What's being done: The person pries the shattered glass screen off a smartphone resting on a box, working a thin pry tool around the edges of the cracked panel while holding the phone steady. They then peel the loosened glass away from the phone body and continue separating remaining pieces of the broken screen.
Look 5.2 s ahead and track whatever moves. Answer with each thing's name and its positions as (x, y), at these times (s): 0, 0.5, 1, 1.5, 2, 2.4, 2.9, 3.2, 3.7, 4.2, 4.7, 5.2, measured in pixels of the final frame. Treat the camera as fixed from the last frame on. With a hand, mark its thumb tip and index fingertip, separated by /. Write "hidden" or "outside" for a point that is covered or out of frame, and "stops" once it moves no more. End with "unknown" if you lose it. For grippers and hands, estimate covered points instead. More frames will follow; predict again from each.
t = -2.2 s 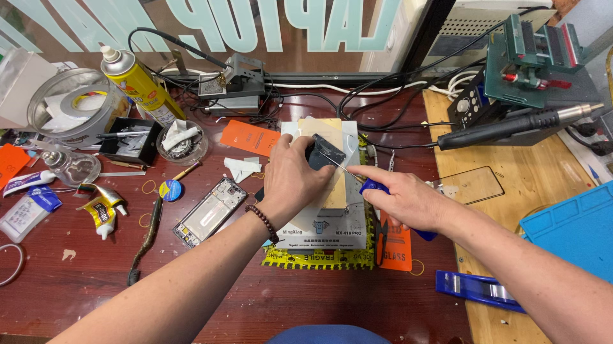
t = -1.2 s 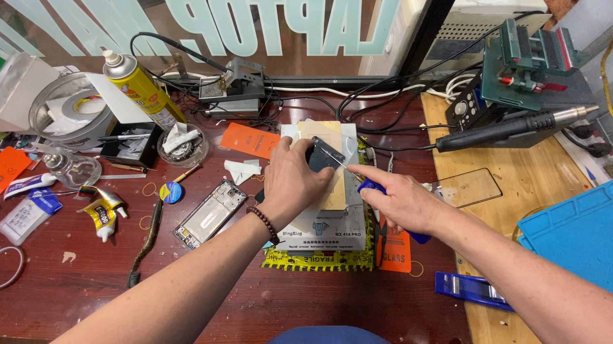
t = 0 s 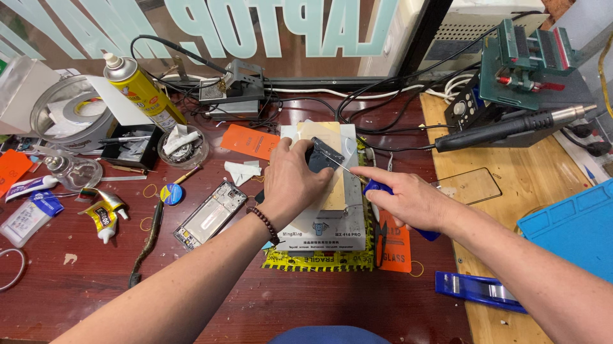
blue-handled tool with thin metal rod: (397, 205) (394, 205) (388, 204) (389, 204) (382, 202) (378, 201) (374, 199) (373, 198) (373, 197) (376, 199) (381, 203) (381, 205)
right hand: (369, 196)/(349, 169) (366, 193)/(350, 167) (359, 191)/(345, 165) (360, 191)/(347, 165) (353, 189)/(340, 164) (350, 187)/(337, 163) (345, 185)/(335, 160) (343, 184)/(333, 160) (345, 184)/(332, 159) (347, 184)/(337, 159) (353, 190)/(341, 164) (353, 191)/(343, 164)

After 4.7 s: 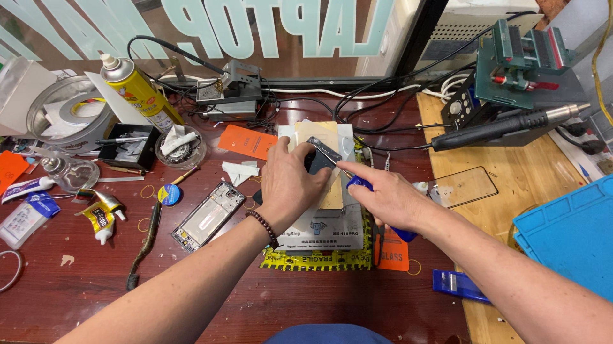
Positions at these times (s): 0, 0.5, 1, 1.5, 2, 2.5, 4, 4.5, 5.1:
blue-handled tool with thin metal rod: (378, 203) (378, 204) (384, 209) (383, 209) (385, 212) (387, 210) (402, 216) (406, 231) (415, 229)
left hand: (326, 174)/(311, 153) (327, 173)/(312, 152) (327, 173)/(311, 151) (327, 173)/(311, 151) (327, 173)/(311, 151) (326, 173)/(312, 152) (327, 173)/(307, 159) (283, 144)/(279, 134) (310, 142)/(301, 125)
right hand: (350, 190)/(339, 164) (351, 190)/(340, 164) (356, 195)/(344, 168) (355, 193)/(344, 167) (358, 196)/(346, 169) (358, 195)/(348, 168) (377, 200)/(393, 180) (390, 229)/(401, 204) (350, 138)/(354, 139)

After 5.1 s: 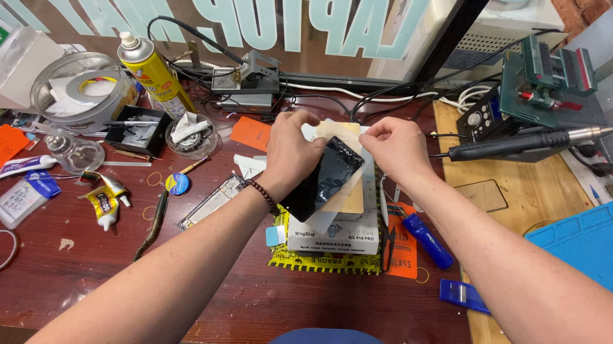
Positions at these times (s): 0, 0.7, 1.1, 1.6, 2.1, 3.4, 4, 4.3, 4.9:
black phone screen with clear backing film: (321, 179) (331, 187) (332, 187) (331, 186) (331, 183) (325, 178) (323, 179) (317, 174) (317, 174)
left hand: (322, 141)/(315, 122) (343, 167)/(336, 144) (347, 165)/(337, 143) (355, 172)/(337, 149) (355, 170)/(337, 148) (350, 168)/(333, 146) (344, 169)/(329, 140) (338, 161)/(321, 133) (349, 162)/(330, 136)
right hand: (363, 140)/(367, 141) (346, 150)/(370, 157) (349, 151)/(370, 157) (347, 149)/(369, 155) (349, 147)/(367, 151) (345, 152)/(364, 151) (372, 144)/(372, 143) (358, 134)/(368, 130) (348, 148)/(365, 130)

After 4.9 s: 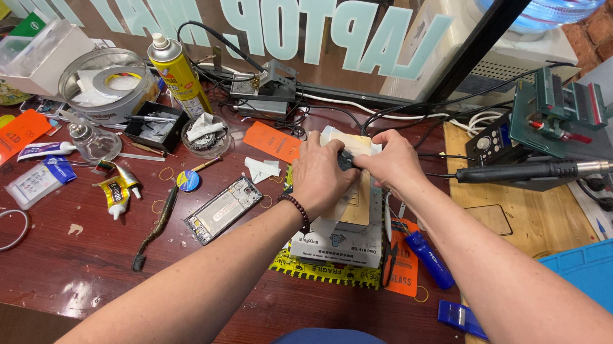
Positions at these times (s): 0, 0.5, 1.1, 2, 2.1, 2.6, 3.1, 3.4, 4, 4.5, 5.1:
left hand: (357, 174)/(340, 147) (357, 175)/(340, 149) (357, 175)/(340, 148) (356, 172)/(341, 148) (356, 174)/(341, 148) (357, 175)/(340, 149) (356, 176)/(340, 149) (358, 174)/(337, 145) (355, 176)/(335, 152) (353, 155)/(335, 140) (323, 133)/(323, 127)
right hand: (357, 161)/(375, 144) (355, 164)/(373, 143) (359, 164)/(372, 142) (353, 162)/(380, 144) (354, 164)/(382, 144) (367, 164)/(376, 144) (366, 167)/(374, 148) (361, 166)/(362, 153) (366, 162)/(368, 161) (373, 152)/(374, 151) (331, 145)/(338, 131)

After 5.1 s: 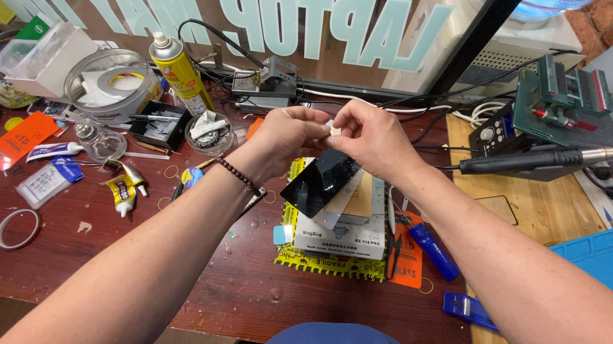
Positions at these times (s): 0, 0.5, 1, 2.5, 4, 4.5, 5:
black phone screen with clear backing film: (321, 182) (327, 180) (336, 188) (322, 176) (316, 178) stops
left hand: (325, 128)/(324, 122) (294, 162)/(291, 153) (314, 159)/(312, 150) (325, 161)/(314, 158) (328, 148)/(319, 146) (323, 146)/(317, 139) (312, 161)/(308, 154)
right hand: (333, 140)/(340, 125) (368, 166)/(375, 153) (368, 179)/(377, 165) (347, 169)/(372, 138) stops

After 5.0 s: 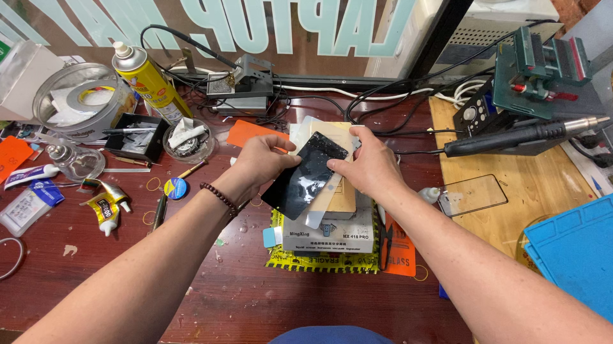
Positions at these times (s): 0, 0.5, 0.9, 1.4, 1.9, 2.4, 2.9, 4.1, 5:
small translucent squeeze bottle: (428, 196) (428, 196) (428, 196) (428, 196) (428, 196) (428, 196) (428, 196) (428, 196) (367, 140)
left hand: (298, 159)/(294, 152) (316, 146)/(303, 133) (290, 134)/(296, 132) (331, 159)/(310, 134) (340, 169)/(321, 144) (339, 168)/(319, 145) (340, 169)/(319, 143) (329, 162)/(315, 136) (331, 163)/(305, 142)
right hand: (331, 166)/(353, 129) (331, 166)/(356, 131) (332, 161)/(356, 129) (351, 151)/(328, 133) (355, 156)/(328, 140) (356, 157)/(330, 143) (355, 157)/(329, 142) (448, 200)/(447, 187) (357, 152)/(363, 130)

